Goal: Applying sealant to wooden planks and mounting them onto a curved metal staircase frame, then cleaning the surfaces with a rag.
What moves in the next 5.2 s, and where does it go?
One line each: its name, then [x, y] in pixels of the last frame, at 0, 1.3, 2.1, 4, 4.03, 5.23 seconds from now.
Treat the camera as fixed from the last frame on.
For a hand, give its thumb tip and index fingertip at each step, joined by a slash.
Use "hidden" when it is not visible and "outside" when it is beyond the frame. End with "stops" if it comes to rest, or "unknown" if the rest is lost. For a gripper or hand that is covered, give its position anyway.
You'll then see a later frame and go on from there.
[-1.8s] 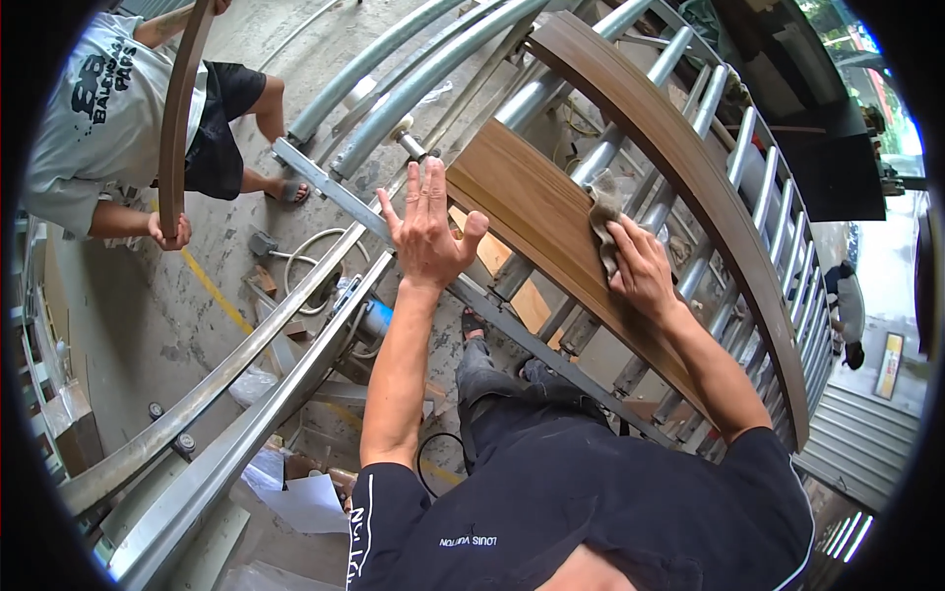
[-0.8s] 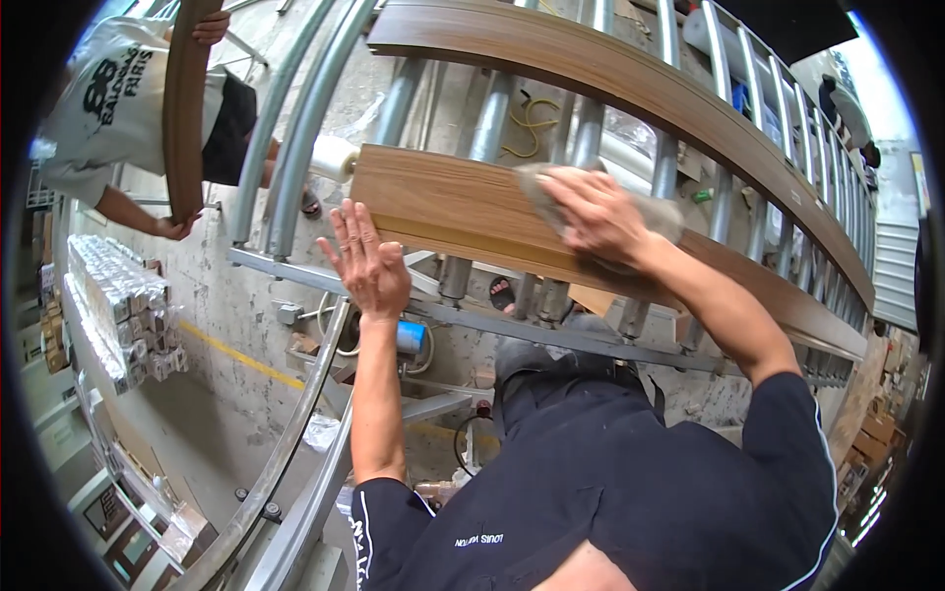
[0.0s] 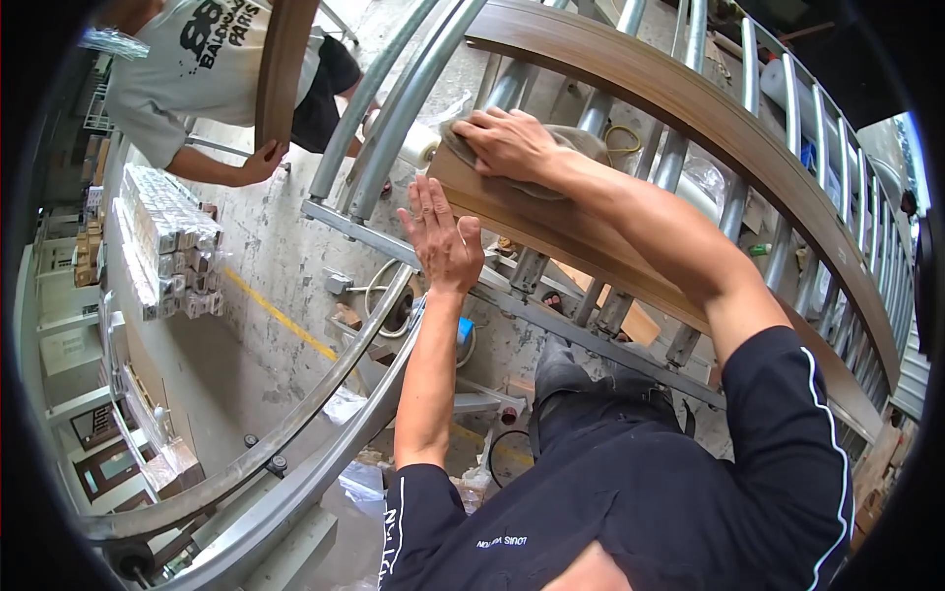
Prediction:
grey-beige rag: [539, 155] [749, 266] [715, 233] [795, 421] [794, 418] [859, 395]
left hand: [473, 215]/[428, 179] [475, 222]/[426, 181] [462, 224]/[413, 184] [754, 366]/[795, 330] [755, 367]/[796, 333] [755, 306]/[794, 257]
right hand: [485, 162]/[465, 128] [745, 281]/[742, 253] [696, 276]/[686, 236] [824, 412]/[823, 408] [824, 409]/[822, 405] [879, 386]/[882, 377]

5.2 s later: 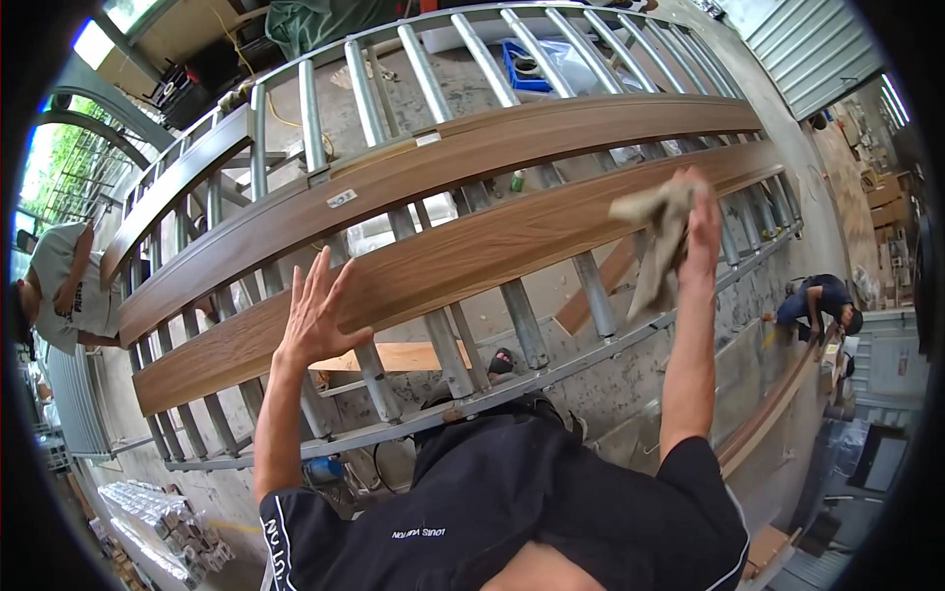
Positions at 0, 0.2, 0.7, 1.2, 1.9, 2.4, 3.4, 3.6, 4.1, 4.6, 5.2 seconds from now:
grey-beige rag: [657, 236] [627, 173] [559, 133] [643, 125] [750, 153] [728, 169] [691, 135] [688, 132] [681, 138] [670, 136] [657, 135]
left hand: [363, 332]/[352, 259] [386, 290]/[368, 242] [355, 287]/[319, 262] [352, 291]/[317, 269] [408, 241]/[392, 213] [407, 225]/[379, 201] [415, 223]/[383, 201] unknown
right hand: [677, 193]/[681, 172] [645, 158]/[649, 139] [574, 154]/[567, 144] [652, 144]/[652, 133] [737, 134]/[738, 120] [682, 158]/[675, 139] [687, 130]/[683, 111] [689, 139]/[684, 124] [690, 143]/[682, 131] [673, 146]/[663, 138] [657, 145]/[648, 139]

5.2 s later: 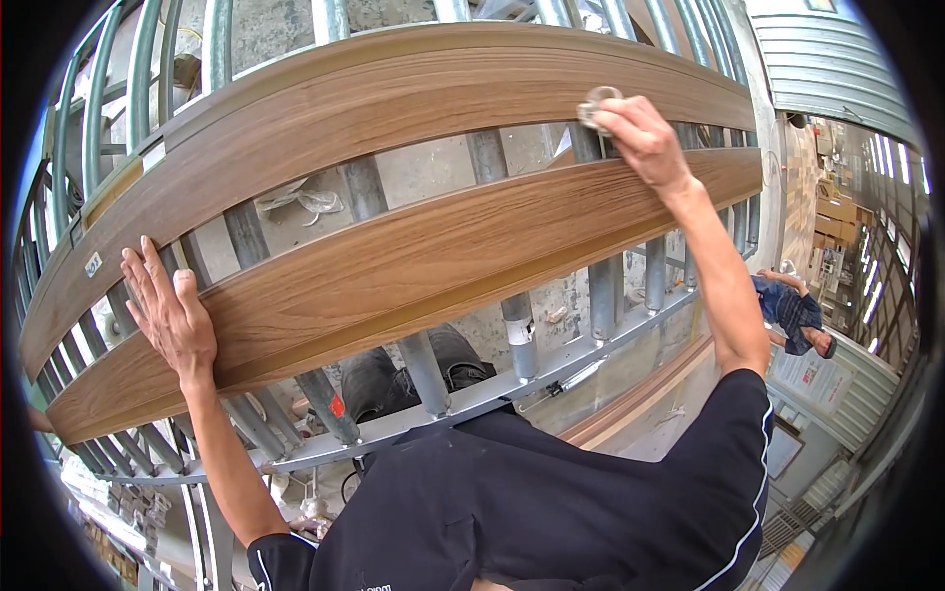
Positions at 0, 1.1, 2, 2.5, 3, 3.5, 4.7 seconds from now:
grey-beige rag: [596, 111] [413, 126] [405, 141] [214, 189] [156, 229] [416, 153] [158, 331]
left hand: [174, 276]/[142, 238] [188, 279]/[150, 238] [202, 268]/[157, 229] [204, 268]/[159, 229] [173, 268]/[132, 243] [135, 406]/[147, 408] [176, 484]/[192, 472]
right hand: [591, 124]/[577, 114] [455, 140]/[427, 132] [422, 143]/[379, 141] [256, 188]/[223, 201] [181, 227]/[164, 232] [427, 139]/[404, 117] [211, 371]/[195, 390]

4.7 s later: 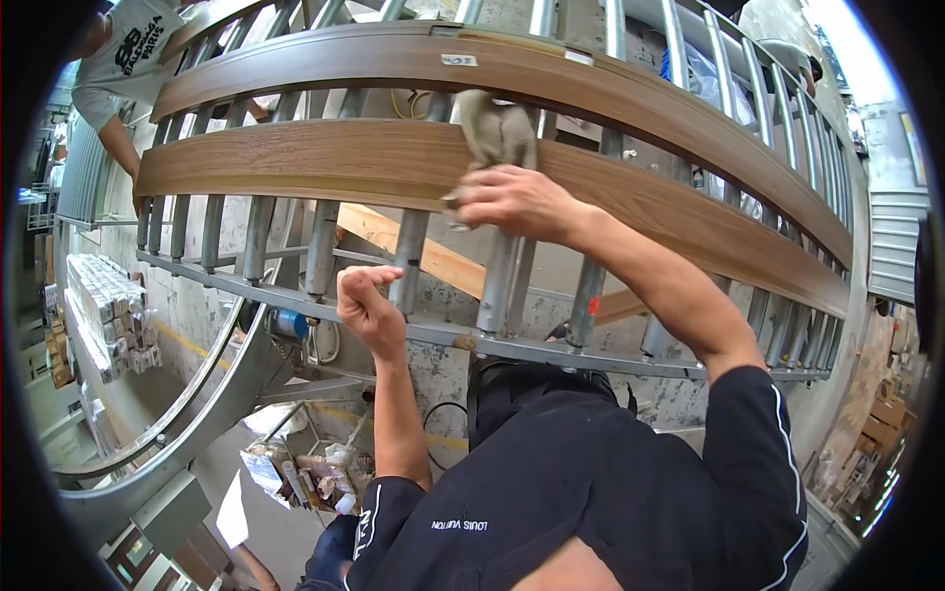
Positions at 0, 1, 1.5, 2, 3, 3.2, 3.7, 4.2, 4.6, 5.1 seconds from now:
grey-beige rag: [493, 145] [637, 258] [536, 223] [484, 212] [361, 302] stops
left hand: [355, 272]/[380, 280] [364, 267]/[360, 255] [298, 207]/[298, 182] [311, 210]/[304, 182] [361, 290]/[351, 263] [364, 298]/[349, 272] [359, 292]/[338, 269] [348, 282]/[332, 261] [346, 279]/[333, 260] [355, 280]/[340, 262]
right hand: [500, 212]/[475, 212] [632, 261]/[632, 243] [539, 235]/[530, 225] [493, 229]/[481, 218] [518, 252]/[513, 239] [602, 246]/[595, 235] [624, 247]/[592, 238] [605, 247]/[580, 235] [586, 244]/[560, 228] [565, 238]/[537, 224]

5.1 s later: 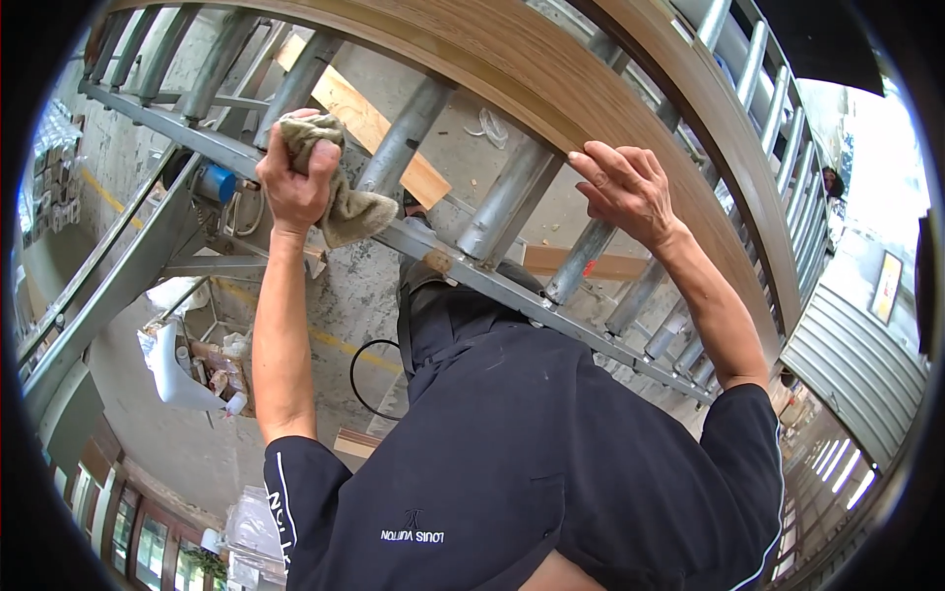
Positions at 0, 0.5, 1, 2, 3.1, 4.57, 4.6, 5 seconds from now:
left hand: [327, 141]/[314, 113] [338, 140]/[323, 111] [349, 147]/[329, 119] [344, 140]/[329, 117] [345, 139]/[332, 121] [358, 153]/[337, 128] stops
right hand: [589, 184]/[576, 157] [539, 141]/[518, 107] [446, 87]/[425, 52] [472, 107]/[452, 68] [464, 99]/[441, 61] [424, 60]/[393, 34] [421, 58]/[389, 33] [370, 37]/[341, 16]

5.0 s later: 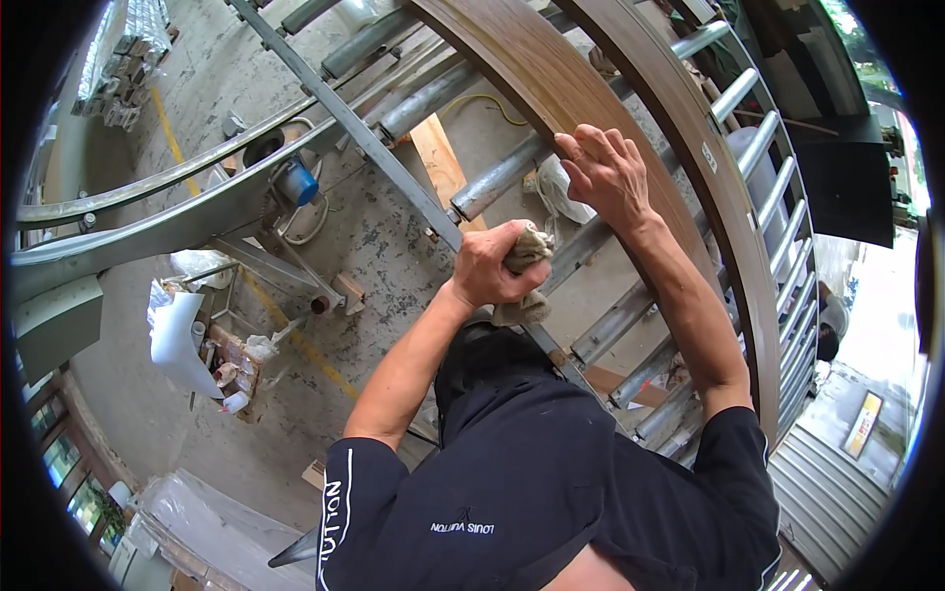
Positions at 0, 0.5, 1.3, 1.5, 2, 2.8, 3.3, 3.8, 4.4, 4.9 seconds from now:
grey-beige rag: [526, 266] [525, 268] [530, 271] [525, 265] [520, 259] [491, 54] [437, 29] [657, 313] [661, 312] [625, 216]
left hand: [542, 260]/[533, 231] [546, 263]/[534, 231] [549, 264]/[537, 233] [546, 262]/[533, 230] [536, 239]/[528, 222] [497, 57]/[479, 58] [448, 38]/[436, 10] [659, 319]/[689, 293] [680, 333]/[704, 302] [613, 211]/[632, 171]
right hand: [569, 165]/[560, 137] [510, 104]/[502, 76] [416, 17]/outside [448, 44]/[443, 20] [568, 177]/[574, 165] [646, 360]/[663, 345] [719, 344]/[736, 329] [730, 364]/[745, 335] stops

